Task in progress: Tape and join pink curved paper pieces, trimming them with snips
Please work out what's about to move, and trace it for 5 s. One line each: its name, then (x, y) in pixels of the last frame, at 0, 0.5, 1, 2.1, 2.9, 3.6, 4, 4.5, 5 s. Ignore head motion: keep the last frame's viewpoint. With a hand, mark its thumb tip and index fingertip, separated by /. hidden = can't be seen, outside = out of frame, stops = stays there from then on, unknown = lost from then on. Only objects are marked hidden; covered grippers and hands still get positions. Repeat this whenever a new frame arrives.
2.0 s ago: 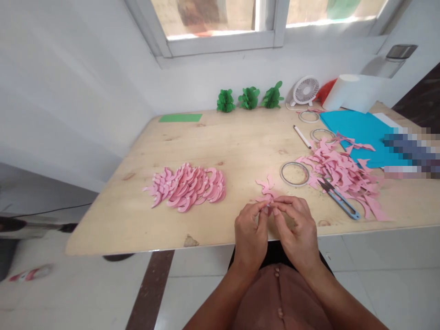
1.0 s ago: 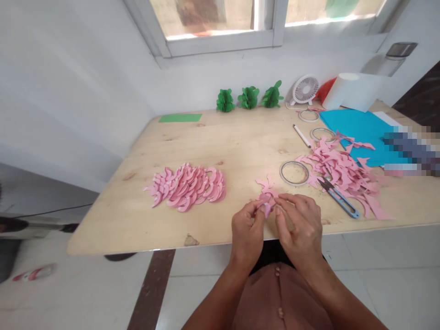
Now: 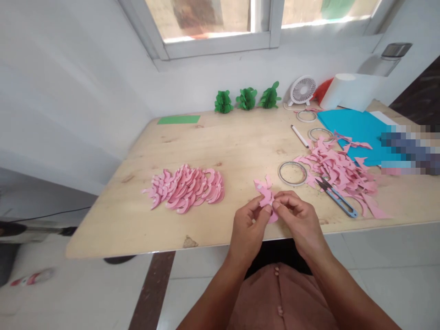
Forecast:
pink curved paper piece: (267, 200) (260, 202) (259, 205) (265, 203) (269, 197) (268, 193) stops
left hand: (273, 206)/(276, 199) (259, 200)/(258, 204) (256, 200)/(258, 205) (263, 200)/(264, 206) (268, 209)/(269, 210) (273, 211)/(275, 210) stops
right hand: (273, 203)/(272, 209) (279, 203)/(272, 201) (279, 210)/(277, 210) (273, 206)/(279, 188) (287, 198)/(291, 186) (276, 211)/(274, 211) stops

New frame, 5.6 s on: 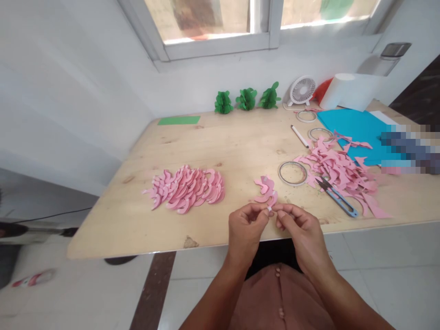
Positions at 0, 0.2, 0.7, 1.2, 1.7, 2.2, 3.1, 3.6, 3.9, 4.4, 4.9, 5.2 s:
pink curved paper piece: (269, 194) (268, 194) (272, 195) (272, 201) (270, 201) (262, 215) (262, 210) (265, 213) (264, 216) (263, 220) (264, 218) (264, 216)
left hand: (269, 211)/(272, 211) (270, 210)/(271, 210) (271, 211)/(273, 216) (269, 215)/(269, 216) (270, 202)/(261, 195) (265, 208)/(259, 198) (263, 202)/(262, 208) (267, 207)/(264, 214) (265, 207)/(263, 213) (266, 210)/(264, 213) (269, 209)/(265, 213) (268, 208)/(265, 211)
right hand: (278, 209)/(274, 209) (279, 206)/(277, 205) (270, 209)/(273, 216) (278, 208)/(274, 217) (274, 217)/(276, 226) (274, 217)/(270, 230) (316, 199)/(311, 195) (316, 197)/(311, 192) (318, 198)/(314, 193) stops

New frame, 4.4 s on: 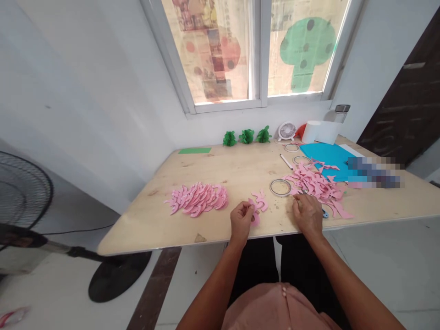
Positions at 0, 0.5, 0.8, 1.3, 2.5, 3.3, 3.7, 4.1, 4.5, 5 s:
pink curved paper piece: (254, 214) (254, 214) (254, 213) (250, 199) (243, 204) stops
blue and black snips: (314, 204) (314, 204) (314, 204) (314, 204) (307, 200) (312, 191) (306, 186) (306, 179) (308, 181) (309, 190)
left hand: (255, 206)/(255, 209) (258, 206)/(256, 211) (258, 205)/(256, 210) (250, 199)/(251, 201) (282, 194)/(284, 194) (283, 189)/(285, 190) (282, 187)/(283, 190) (284, 188)/(285, 190) (285, 191)/(291, 182) (284, 189)/(290, 181)
right hand: (297, 201)/(294, 198) (297, 202)/(294, 200) (296, 202)/(293, 200) (297, 201)/(294, 199) (308, 200)/(308, 195) (313, 185)/(312, 189) (302, 178)/(301, 189) (295, 176)/(299, 183) (297, 179)/(298, 181) (310, 180)/(300, 190)

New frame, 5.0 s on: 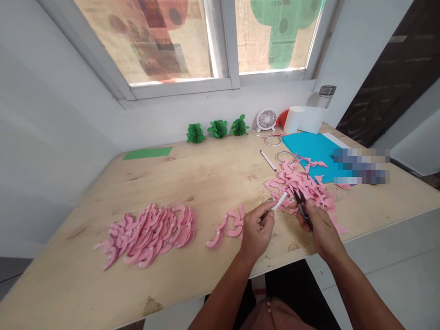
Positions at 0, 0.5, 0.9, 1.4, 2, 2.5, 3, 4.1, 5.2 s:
blue and black snips: (303, 209) (297, 212) (296, 210) (299, 210) (298, 210) (297, 211) (300, 210) (296, 213) (294, 214)
left hand: (272, 213)/(279, 201) (272, 216)/(279, 204) (272, 217)/(281, 205) (273, 217)/(281, 207) (273, 217)/(283, 208) (277, 215)/(284, 209) (275, 214)/(280, 213) stops
right hand: (305, 200)/(292, 209) (296, 204)/(288, 218) (296, 203)/(285, 216) (296, 207)/(285, 216) (295, 209)/(285, 218) (293, 211)/(284, 217) (294, 209)/(287, 214) (289, 214)/(284, 219) (287, 215)/(283, 218)

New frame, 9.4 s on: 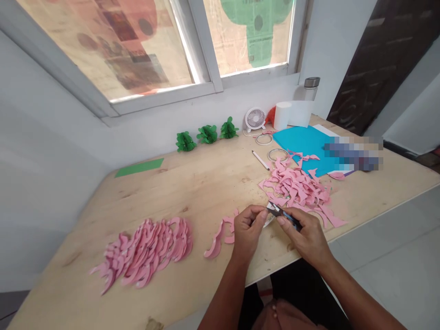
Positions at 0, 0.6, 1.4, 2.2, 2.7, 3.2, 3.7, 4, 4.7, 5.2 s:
thin white tape roll: (267, 219) (267, 219) (268, 220) (268, 218) (269, 219) (267, 219) (267, 218) (266, 219) (255, 192) (271, 192)
blue and black snips: (284, 215) (284, 217) (284, 217) (284, 215) (290, 210) (282, 216) (283, 217) (284, 217) (308, 214) (311, 218)
left hand: (266, 212)/(268, 214) (267, 214)/(268, 216) (268, 214)/(270, 218) (270, 215)/(271, 220) (269, 214)/(270, 219) (265, 212)/(268, 214) (265, 212)/(268, 214) (266, 211)/(269, 214) (270, 196)/(271, 186) (282, 201)/(284, 184)
right hand: (279, 219)/(276, 214) (278, 220)/(274, 215) (278, 220)/(274, 214) (280, 219)/(281, 211) (286, 212)/(287, 208) (278, 220)/(274, 217) (278, 219)/(274, 221) (279, 218)/(275, 217) (302, 216)/(300, 212) (306, 221)/(305, 217)

